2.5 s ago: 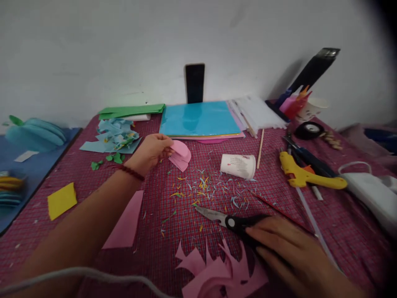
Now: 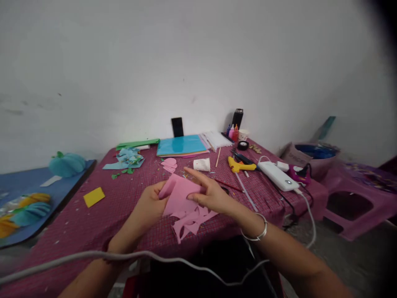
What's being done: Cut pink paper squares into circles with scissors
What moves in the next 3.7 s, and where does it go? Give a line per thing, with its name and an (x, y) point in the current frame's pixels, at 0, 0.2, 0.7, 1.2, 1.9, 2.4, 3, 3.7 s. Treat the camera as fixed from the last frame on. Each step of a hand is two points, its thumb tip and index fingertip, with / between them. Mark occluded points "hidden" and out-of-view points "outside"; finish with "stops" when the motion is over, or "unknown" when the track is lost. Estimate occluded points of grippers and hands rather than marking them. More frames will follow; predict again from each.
stack of pink paper squares: (181, 197) (157, 198) (143, 202) (147, 199) stops
pink paper sheet: (170, 185) (153, 179) (102, 183) (171, 220) (217, 195) (213, 205) (216, 208) (213, 214)
left hand: (185, 200)/(185, 191) (163, 190)/(161, 184) (99, 191)/(95, 190) (153, 231)/(142, 212) (210, 204)/(209, 210) (204, 207)/(200, 216) (205, 210)/(204, 222) (203, 213)/(202, 216)
right hand: (188, 198)/(182, 173) (166, 195)/(154, 188) (150, 201)/(148, 201) (172, 224)/(167, 219) (229, 201)/(230, 210) (223, 206)/(229, 217) (224, 210)/(234, 223) (224, 211)/(226, 197)

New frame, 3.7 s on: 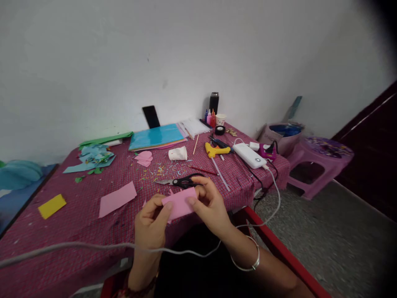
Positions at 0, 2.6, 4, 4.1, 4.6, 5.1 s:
stack of pink paper squares: (118, 199) (118, 199) (128, 197) (128, 195) (119, 198) (119, 198)
pink paper sheet: (180, 203) (164, 167) (167, 171) stops
left hand: (171, 203)/(170, 206) (89, 178)/(94, 185) (123, 205)/(131, 178) (123, 202)/(132, 176) (129, 167)/(136, 163) (145, 154)/(153, 153)
right hand: (189, 199)/(192, 184) (163, 164)/(166, 166) (166, 169)/(170, 171) stops

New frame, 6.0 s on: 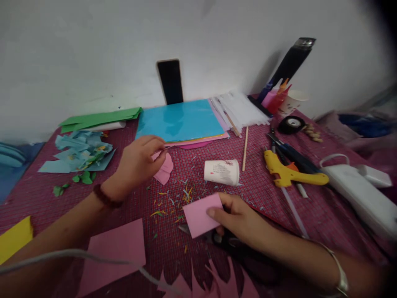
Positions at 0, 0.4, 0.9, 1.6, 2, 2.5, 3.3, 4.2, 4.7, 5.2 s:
pink paper sheet: (204, 214) (230, 237) hidden hidden outside outside outside outside outside outside
pink paper semicircle: (159, 156) (175, 195) outside outside outside outside outside outside outside outside
left hand: (166, 154)/(168, 155) (224, 270)/(229, 259) unknown
right hand: (205, 213)/(207, 216) (219, 239)/(218, 239) unknown

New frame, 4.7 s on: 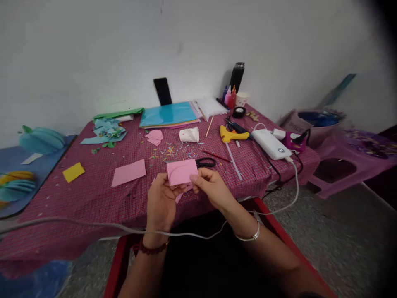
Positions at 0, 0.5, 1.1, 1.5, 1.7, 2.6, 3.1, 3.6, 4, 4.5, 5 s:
black-handled scissors: (198, 162) (198, 162) (198, 162) (198, 162) (198, 162) (192, 166) (186, 176) (182, 183) stops
pink paper sheet: (182, 171) (183, 171) (182, 172) (183, 177) (182, 178) (155, 170) (137, 154) (148, 157) (150, 157) (154, 158) (153, 158)
pink paper semicircle: (182, 175) (183, 175) (182, 176) (182, 182) (180, 183) (155, 177) (137, 160) (149, 163) (151, 163) (155, 163) (154, 164)
left hand: (168, 174)/(175, 178) (185, 182)/(187, 183) (177, 182)/(182, 191) (183, 188)/(179, 182) (183, 185)/(179, 183) (164, 175)/(156, 181) (150, 158)/(142, 159) (161, 161)/(154, 162) (160, 161)/(157, 164) (166, 161)/(165, 166) (166, 161)/(165, 166)
right hand: (190, 177)/(196, 186) (192, 177)/(195, 186) (188, 182)/(192, 186) (186, 187)/(185, 186) (186, 188)/(187, 187) (203, 169)/(197, 163) (188, 200)/(179, 170) (185, 202)/(176, 178) (185, 200)/(177, 176) (186, 203)/(178, 176) (187, 203)/(179, 176)

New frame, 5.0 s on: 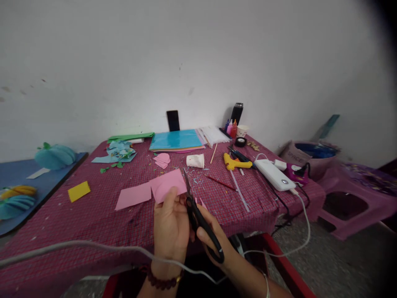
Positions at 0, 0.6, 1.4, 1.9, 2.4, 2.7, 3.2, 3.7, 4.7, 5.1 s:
pink paper sheet: (168, 184) (169, 184) (169, 185) (170, 183) (170, 182) (169, 182) (169, 180) (170, 180) (178, 193) (179, 191)
pink paper semicircle: (169, 190) (170, 189) (169, 190) (169, 189) (168, 187) (168, 187) (167, 185) (168, 185) (176, 198) (177, 196)
left hand: (180, 187)/(178, 192) (180, 188)/(176, 191) (180, 189)/(175, 192) (181, 188)/(173, 193) (179, 189)/(171, 196) (178, 187)/(170, 193) (174, 189)/(169, 189) (176, 187)/(171, 189) (185, 201)/(180, 200) (186, 199)/(180, 199)
right hand: (199, 234)/(190, 203) (198, 233)/(188, 206) (202, 235)/(189, 213) (204, 236)/(191, 216) (204, 239)/(193, 217) (204, 236)/(192, 213) (203, 239)/(192, 214) (206, 238)/(194, 214) (209, 235)/(196, 224) (210, 233)/(195, 219)

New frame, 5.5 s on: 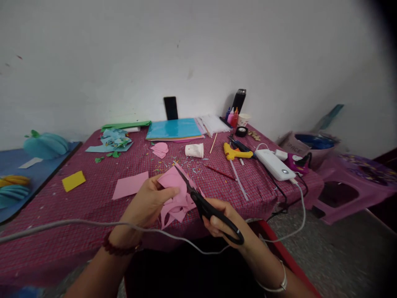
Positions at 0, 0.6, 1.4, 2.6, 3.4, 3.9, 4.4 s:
black-handled scissors: (201, 203) (199, 202) (197, 200) (191, 201) (198, 206) (207, 205) (208, 206)
pink paper sheet: (175, 181) (170, 185) (168, 185) (156, 191) (158, 204) (165, 208) (170, 210)
pink paper semicircle: (174, 187) (169, 190) (167, 190) (154, 197) (156, 207) (163, 211) (168, 214)
left hand: (183, 191)/(177, 188) (176, 195)/(172, 191) (173, 197)/(172, 193) (156, 208)/(158, 205) (151, 219)/(164, 218) (154, 220)/(167, 218) (159, 222)/(171, 217)
right hand: (211, 222)/(203, 220) (205, 223)/(192, 205) (203, 220)/(189, 203) (199, 223)/(184, 203) (210, 226)/(192, 204) (224, 229)/(200, 203) (221, 228)/(199, 204)

